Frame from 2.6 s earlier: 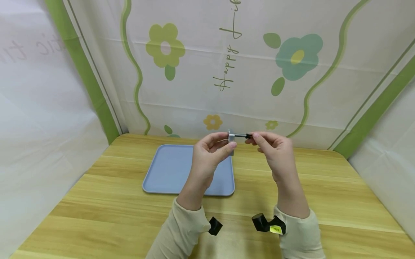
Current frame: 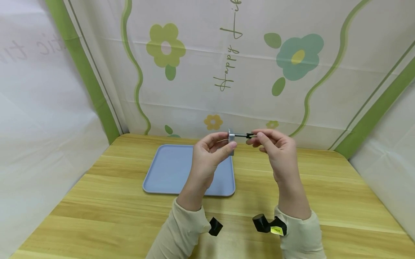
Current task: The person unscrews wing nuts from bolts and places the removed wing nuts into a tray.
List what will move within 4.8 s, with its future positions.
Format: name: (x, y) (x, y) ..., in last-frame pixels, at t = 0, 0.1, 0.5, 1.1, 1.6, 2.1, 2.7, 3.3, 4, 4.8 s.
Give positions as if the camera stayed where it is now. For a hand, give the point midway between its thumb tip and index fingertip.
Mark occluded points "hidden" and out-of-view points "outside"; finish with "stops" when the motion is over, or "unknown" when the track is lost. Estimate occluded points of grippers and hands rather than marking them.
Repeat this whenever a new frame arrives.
right hand: (255, 133) (254, 133) (252, 134) (251, 134) (263, 128) (257, 131) (251, 134) (250, 133) (251, 134) (264, 128)

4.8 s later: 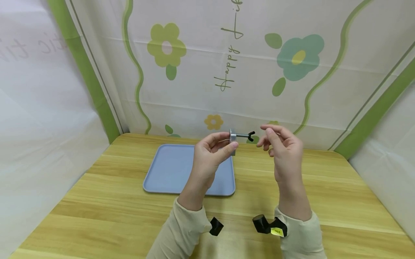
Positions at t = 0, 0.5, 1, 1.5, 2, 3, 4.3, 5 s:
right hand: (265, 128) (255, 134) (252, 134) (251, 134) (251, 133) (257, 131) (250, 134) (263, 128)

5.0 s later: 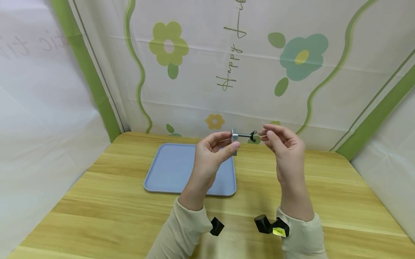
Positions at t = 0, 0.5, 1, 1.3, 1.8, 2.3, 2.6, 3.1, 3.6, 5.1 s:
right hand: (266, 128) (261, 130) (257, 132) (255, 134) (254, 134) (254, 133) (254, 133) (270, 127) (261, 130) (253, 134)

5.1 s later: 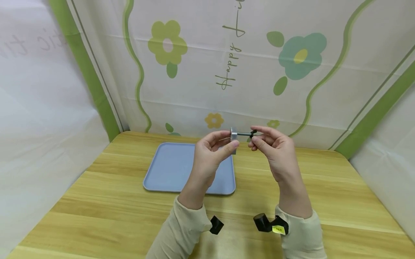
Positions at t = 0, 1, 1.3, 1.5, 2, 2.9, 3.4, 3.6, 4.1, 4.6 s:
black wing nut: (252, 135) (228, 152) (221, 162) (219, 164) (217, 167) stops
perforated metal block with bolt: (233, 140) (228, 137) (227, 136) (227, 136) (221, 134) (221, 151) (225, 166) (228, 172) (231, 189) hidden
left hand: (235, 139) (228, 136) (227, 135) (227, 135) (223, 133) (216, 149) (221, 163) (220, 169) (224, 187) unknown
right hand: (252, 132) (231, 157) (220, 161) (217, 165) (217, 169) (232, 150) (229, 163) (230, 168) (233, 185) unknown

